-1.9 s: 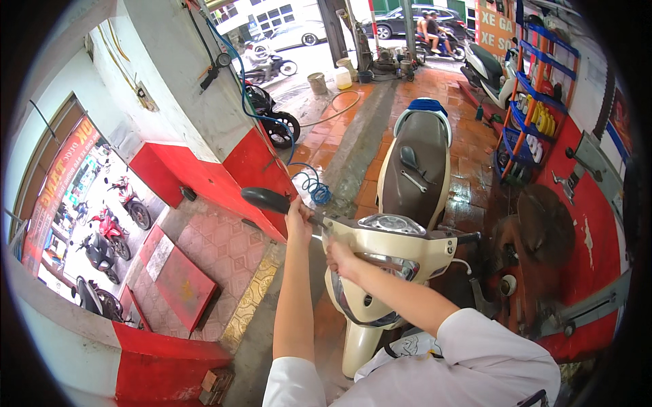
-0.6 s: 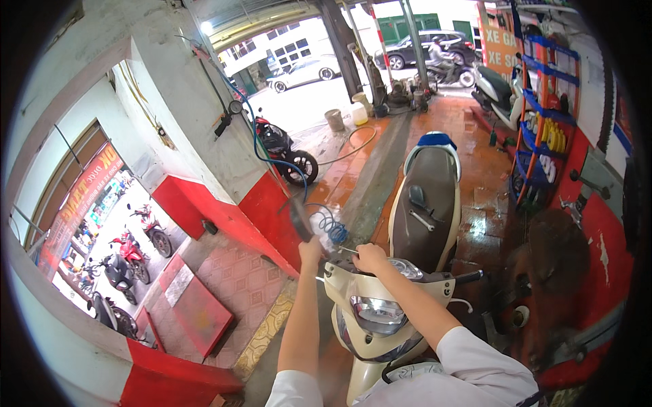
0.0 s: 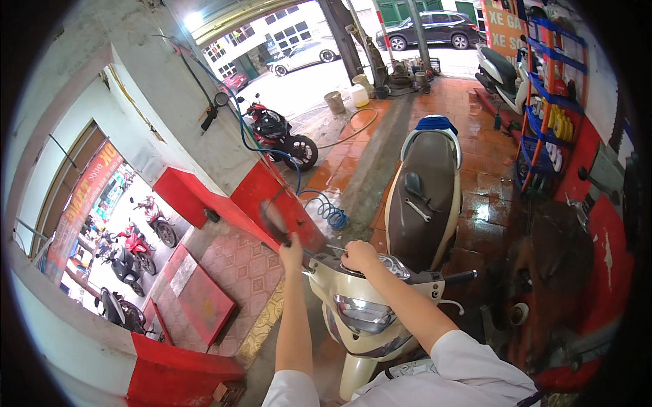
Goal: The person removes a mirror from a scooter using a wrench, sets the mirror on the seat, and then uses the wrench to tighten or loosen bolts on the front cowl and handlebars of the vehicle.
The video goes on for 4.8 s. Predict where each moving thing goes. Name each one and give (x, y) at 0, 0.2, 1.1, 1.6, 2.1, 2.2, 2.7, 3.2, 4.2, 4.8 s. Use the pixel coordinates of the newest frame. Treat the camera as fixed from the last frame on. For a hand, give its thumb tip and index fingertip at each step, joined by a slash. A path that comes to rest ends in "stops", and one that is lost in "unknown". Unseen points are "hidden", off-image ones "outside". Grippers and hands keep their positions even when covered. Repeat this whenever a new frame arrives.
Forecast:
black rear-view mirror: (275, 223) (339, 251) (284, 215) (266, 236) (253, 257) (264, 232) (255, 284) (296, 210) (251, 272) (267, 268)
left hand: (295, 234)/(299, 244) (324, 247)/(321, 255) (301, 232)/(297, 236) (288, 240)/(290, 244) (280, 250)/(285, 257) (287, 239)/(288, 246) (276, 261)/(284, 271) (318, 232)/(307, 239) (268, 252)/(278, 267) (283, 284)/(293, 297)
right hand: (347, 256)/(352, 254) (354, 256)/(359, 254) (346, 257)/(351, 255) (345, 258)/(351, 256) (345, 257)/(349, 257) (339, 259)/(343, 258) (344, 259)/(348, 259) (346, 259)/(348, 258) (345, 259)/(347, 260) (341, 244)/(347, 251)

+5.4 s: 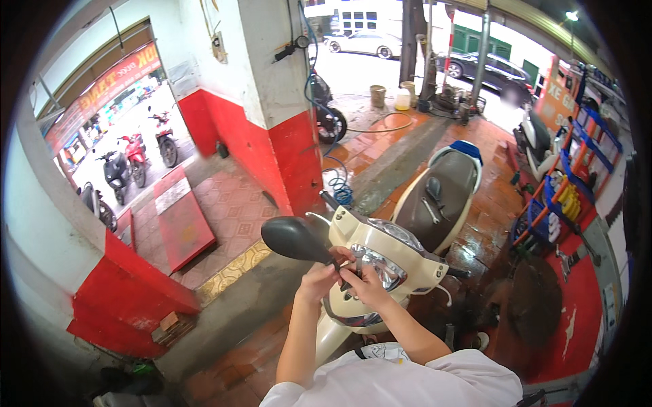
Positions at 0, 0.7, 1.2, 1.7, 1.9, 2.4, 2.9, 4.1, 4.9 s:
black rear-view mirror: (295, 240) (352, 217) (450, 174) (458, 179) (450, 176) (447, 181) stops
shorter silver combination wrench: (356, 269) (399, 268) (467, 219) (459, 205) (452, 202) (449, 204) (420, 222) (428, 215) (428, 215)
longer silver combination wrench: (431, 211) (431, 211) (431, 211) (431, 211) (431, 211) (431, 211) (431, 211) (436, 200) (438, 292)
left hand: (329, 261)/(345, 257) (381, 248)/(386, 245) (436, 229)/(433, 226) (419, 234)/(415, 232) (418, 233)/(414, 231) (418, 232)/(414, 231) (417, 231)/(412, 231) (421, 231)/(417, 231) (438, 281)/(438, 272)
right hand: (342, 273)/(338, 276) (384, 264)/(380, 265) (463, 214)/(456, 215) (454, 200)/(451, 202) (447, 199)/(444, 201) (446, 203)/(445, 204) (419, 219)/(422, 219) (437, 204)/(441, 204) (444, 296)/(437, 304)

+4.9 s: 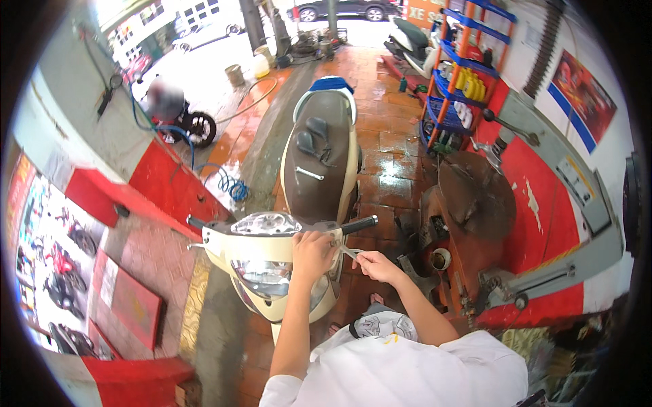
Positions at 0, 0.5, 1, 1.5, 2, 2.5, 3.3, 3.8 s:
longer silver combination wrench: (352, 253) (353, 248) (351, 248) (356, 250) (360, 249) (358, 245) (348, 223) (355, 256)
left hand: (338, 249)/(334, 240) (337, 250)/(332, 240) (335, 254)/(329, 249) (360, 251)/(366, 256) (367, 243)/(365, 224) (362, 224)/(360, 222) (372, 252)/(370, 235) (330, 253)/(328, 244)
right hand: (359, 258)/(357, 268) (355, 248)/(359, 259) (351, 252)/(360, 253) (371, 262)/(375, 253) (372, 255)/(378, 256) (371, 237)/(376, 246) (351, 204)/(361, 209) (373, 249)/(374, 266)

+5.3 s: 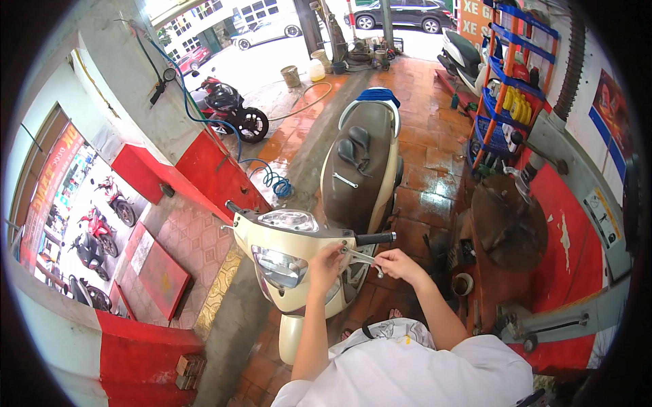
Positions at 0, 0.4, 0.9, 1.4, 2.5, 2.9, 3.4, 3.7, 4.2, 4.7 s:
longer silver combination wrench: (365, 257) (360, 267) (356, 269) (356, 271) (346, 223) (319, 241) (359, 280) (369, 240) (320, 241) (374, 262)
left hand: (342, 257)/(341, 245) (339, 254)/(336, 242) (341, 252)/(342, 245) (343, 247)/(340, 244) (346, 248)/(342, 248) (329, 276)/(322, 271) (301, 276)/(295, 270) (316, 272)/(312, 269) (297, 282)/(293, 280) (294, 281)/(291, 279)
right hand: (375, 260)/(372, 269) (367, 275)/(363, 280) (361, 281)/(356, 286) (362, 281)/(356, 286) (336, 203)/(337, 203) (320, 249)/(315, 231) (344, 278)/(353, 276) (368, 222)/(364, 228) (315, 246)/(318, 238) (371, 253)/(370, 262)

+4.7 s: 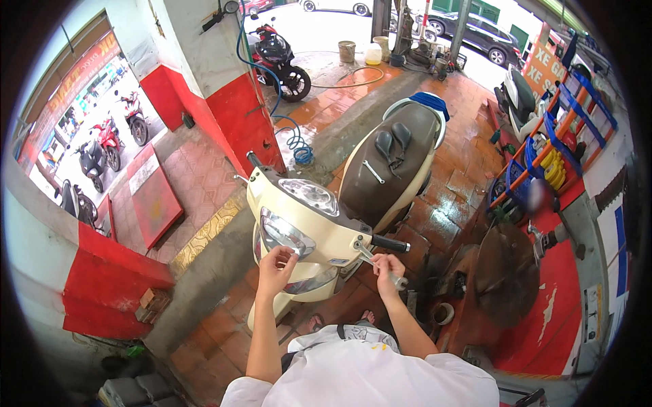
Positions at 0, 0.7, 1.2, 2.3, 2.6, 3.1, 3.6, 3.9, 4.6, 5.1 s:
longer silver combination wrench: (381, 266) (339, 261) (385, 230) (367, 214) (340, 244) (383, 235) (344, 255) (382, 266) (341, 249) (385, 226)
left hand: (296, 257)/(292, 254) (284, 260)/(280, 259) (288, 260)/(284, 257) (290, 260)/(287, 259) (284, 262)/(281, 261) (287, 258)/(284, 257) (285, 258)/(282, 255) (286, 253)/(283, 251) (280, 259)/(277, 259) (292, 258)/(289, 257)
right hand: (382, 256)/(377, 264) (326, 269)/(336, 269) (386, 207)/(384, 219) (353, 200)/(361, 204) (321, 250)/(333, 249) (385, 214)/(382, 229) (330, 257)/(339, 259) (379, 253)/(374, 268) (325, 253)/(337, 257) (376, 210)/(379, 231)

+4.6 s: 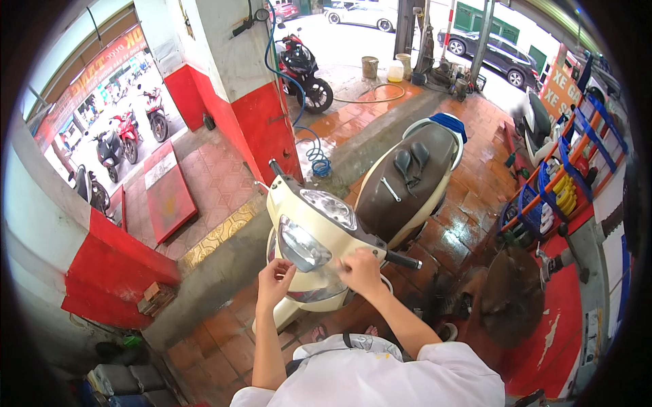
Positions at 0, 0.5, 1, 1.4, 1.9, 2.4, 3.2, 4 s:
longer silver combination wrench: (354, 263) (398, 244) (357, 270) (397, 260) (354, 237) (378, 233) (402, 289) (383, 293)
left hand: (294, 267)/(291, 266) (306, 267)/(303, 266) (300, 266)/(297, 264) (347, 265)/(345, 258) (356, 275)/(348, 265) (373, 264)/(367, 255) (356, 293)/(354, 287) (355, 288)/(360, 282)
right hand: (339, 265)/(350, 269) (391, 227)/(392, 247) (345, 271)/(352, 273) (397, 245)/(391, 255) (344, 224)/(352, 232) (378, 207)/(381, 229) (405, 270)/(404, 289) (376, 284)/(364, 274)

